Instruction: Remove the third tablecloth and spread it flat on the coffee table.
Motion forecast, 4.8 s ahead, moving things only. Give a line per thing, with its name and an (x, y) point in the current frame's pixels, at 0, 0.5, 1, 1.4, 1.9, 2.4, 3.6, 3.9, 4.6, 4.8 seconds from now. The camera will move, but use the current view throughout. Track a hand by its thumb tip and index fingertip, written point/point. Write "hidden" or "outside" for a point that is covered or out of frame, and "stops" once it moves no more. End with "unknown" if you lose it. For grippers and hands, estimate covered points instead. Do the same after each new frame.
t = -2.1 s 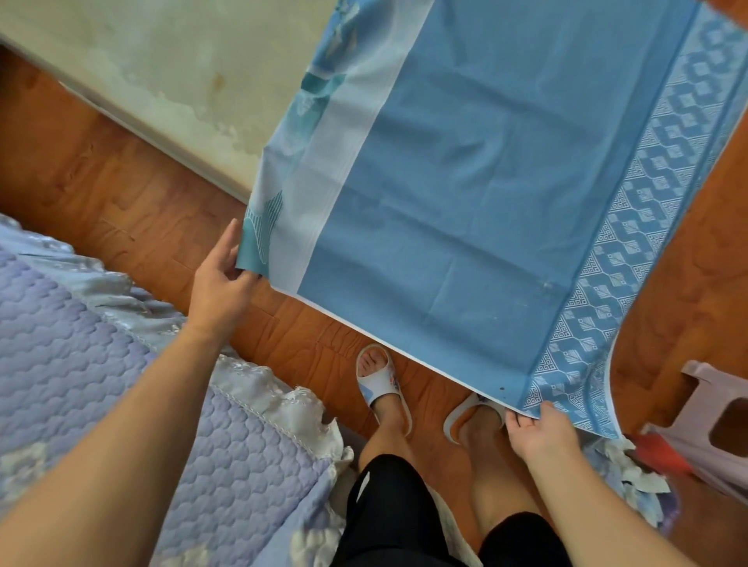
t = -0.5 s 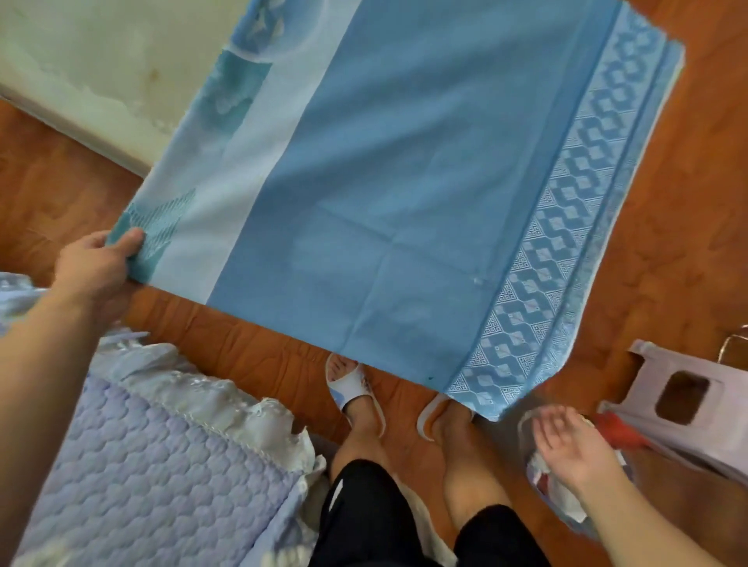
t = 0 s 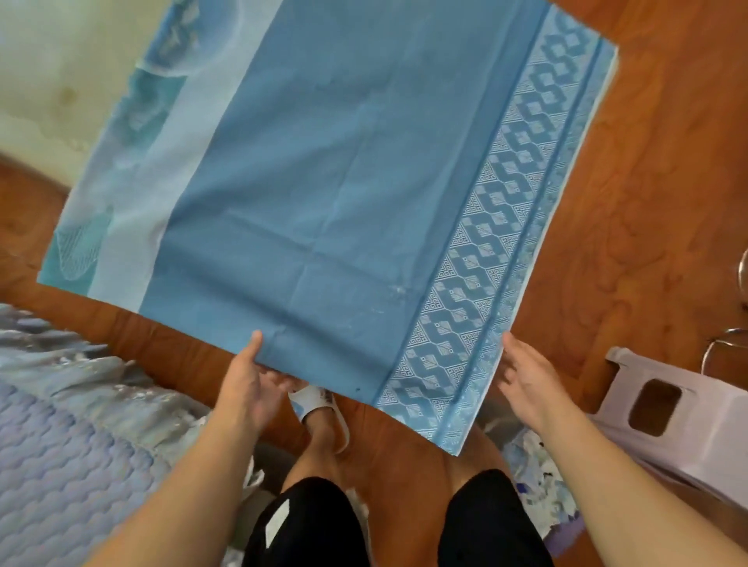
blue patterned tablecloth: (339, 175) (402, 149) (381, 155) (394, 132) (475, 11) outside outside outside (526, 107) (514, 112)
left hand: (266, 332)/(282, 334) (441, 411)/(448, 398) (397, 498)/(428, 512) (409, 468)/(389, 477) (474, 278)/(501, 286) (615, 118)/(600, 121) (640, 106)/(687, 73) (594, 166)/(640, 192) (487, 488)/(513, 471) (489, 474)/(479, 462)
right hand: (499, 335)/(491, 340) (510, 341)/(503, 343) (595, 173)/(566, 189) (593, 89)/(590, 100) (626, 21)/(602, 22) (614, 82)/(630, 72) outside unknown

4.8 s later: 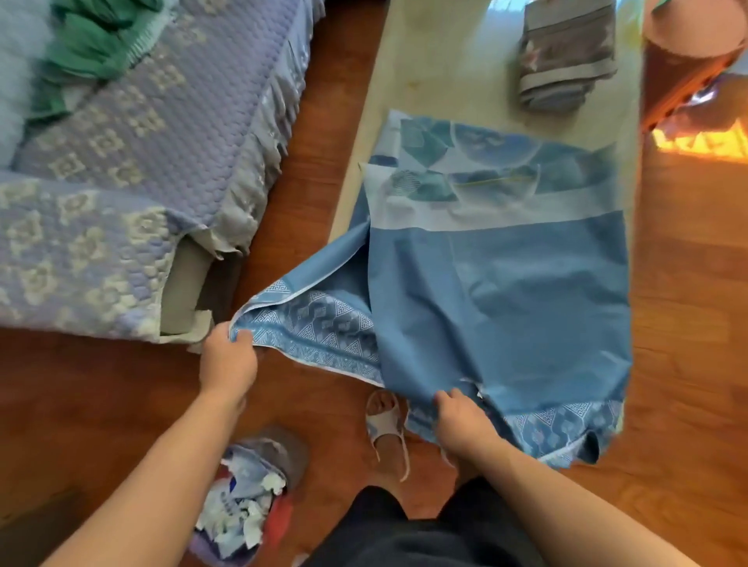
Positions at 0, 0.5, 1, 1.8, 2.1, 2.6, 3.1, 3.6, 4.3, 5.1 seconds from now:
blue patterned tablecloth: (485, 304) (481, 292) (498, 284) (557, 315) (545, 316) (547, 311) (424, 330) (437, 324) (403, 294) (360, 377)
left hand: (246, 329)/(251, 330) (248, 320)/(251, 332) (318, 323)/(351, 320) (464, 326)/(434, 380) (428, 331)/(409, 376) (437, 333)/(455, 358) (235, 397)/(230, 395) (270, 322)/(281, 323) (199, 335)/(207, 322) (275, 259)/(279, 268)
right hand: (437, 419)/(443, 408) (460, 423)/(455, 427) (684, 375)/(623, 314) (469, 386)/(471, 372) (496, 454)/(506, 479) (448, 359)/(441, 325) outside (656, 149)/(611, 176) outside (289, 258)/(336, 236)

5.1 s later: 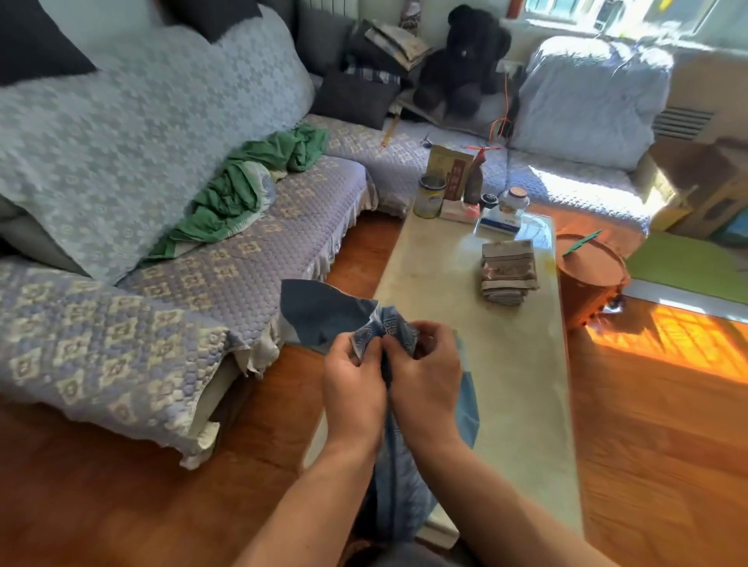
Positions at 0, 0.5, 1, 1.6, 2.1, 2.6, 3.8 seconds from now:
blue patterned tablecloth: (403, 380) (399, 395) (398, 406) (396, 405) (396, 409) (400, 404) (447, 395)
left hand: (379, 337)/(383, 338) (371, 346)/(382, 345) (366, 333)/(378, 346) (378, 354)/(387, 344) (379, 359)/(392, 352) (369, 361)/(385, 356) (427, 234)/(425, 246)
right hand: (385, 336)/(404, 329) (397, 339)/(399, 367) (439, 331)/(434, 321) (382, 358)/(373, 354) (386, 354)/(385, 336) (373, 363)/(376, 340) (416, 502)/(447, 471)

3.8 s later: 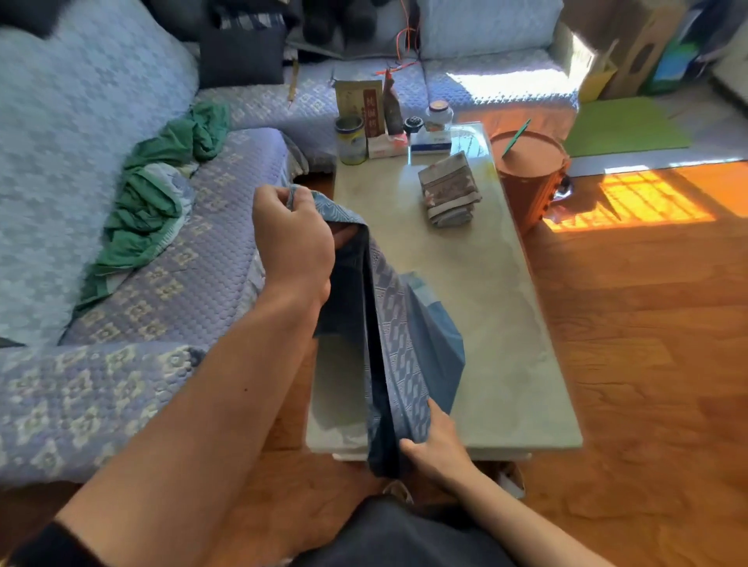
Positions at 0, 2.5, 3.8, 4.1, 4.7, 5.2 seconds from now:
blue patterned tablecloth: (392, 339) (375, 182) (432, 351) (423, 354) (449, 338) (449, 338)
left hand: (298, 183)/(300, 196) (104, 19)/(108, 8) (299, 460)/(303, 463) (307, 488)/(307, 479) (580, 436)/(560, 430) (588, 393)/(552, 381)
right hand: (401, 443)/(428, 403) outside (615, 454)/(604, 431) (611, 479)/(611, 480) (621, 339)/(612, 342) (555, 274)/(547, 268)

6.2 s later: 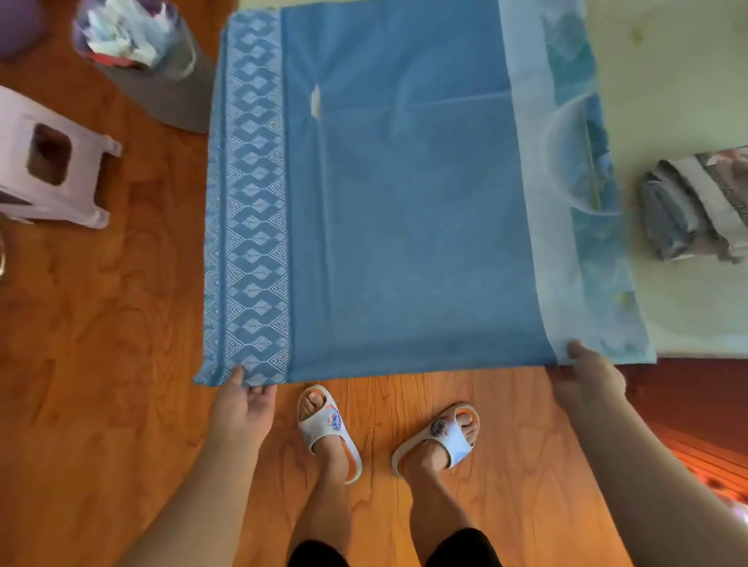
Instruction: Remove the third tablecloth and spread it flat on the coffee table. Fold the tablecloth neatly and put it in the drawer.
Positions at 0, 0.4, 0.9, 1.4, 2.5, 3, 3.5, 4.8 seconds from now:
blue patterned tablecloth: (415, 193) (426, 189) (417, 202) (414, 232) (427, 196) (406, 209) (400, 191) (404, 181)
left hand: (242, 362)/(252, 354) (221, 300)/(229, 288) (242, 341)/(243, 338) (217, 387)/(229, 378) (217, 67)/(245, 93) (321, 200)/(303, 165) (510, 121)/(498, 116) (555, 171)/(559, 133)
right hand: (568, 338)/(575, 339) (550, 369)/(559, 369) (565, 381)/(570, 379) (623, 411)/(622, 402) (715, 44)/(693, 56) (615, 205)/(631, 198) (628, 190)/(627, 192) (622, 167)/(618, 182)

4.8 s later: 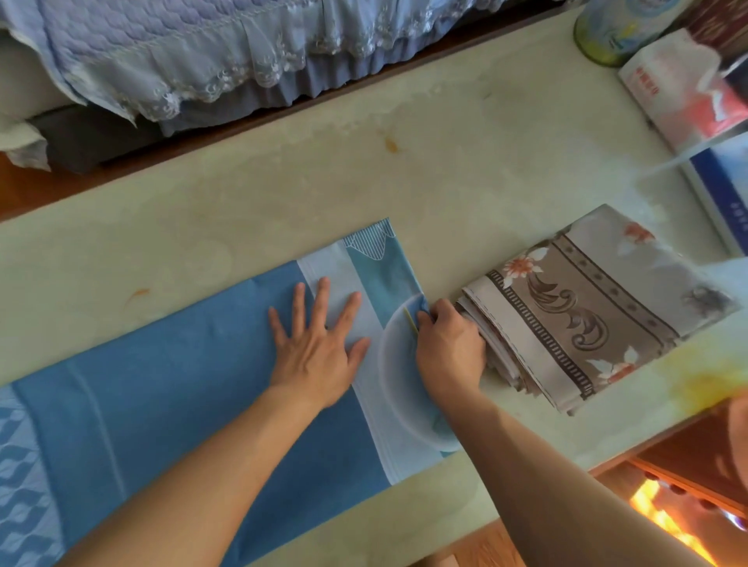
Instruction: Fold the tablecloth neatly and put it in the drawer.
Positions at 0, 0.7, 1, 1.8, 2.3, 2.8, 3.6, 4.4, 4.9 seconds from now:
blue patterned tablecloth: (199, 427) (227, 410) (222, 421) (281, 470) (255, 528) (244, 520) (230, 509) (241, 450) (242, 433)
left hand: (364, 338)/(353, 290) (366, 336)/(351, 291) (362, 346)/(351, 292) outside outside outside outside (320, 279)/(313, 256) (320, 256)/(314, 259)
right hand: (429, 310)/(433, 326) (459, 419)/(468, 413) (477, 429)/(480, 406) (534, 442)/(508, 454) (457, 463)/(472, 435) (490, 470)/(501, 467) (496, 452)/(511, 441) (486, 420)/(487, 439) (483, 419)/(481, 423)

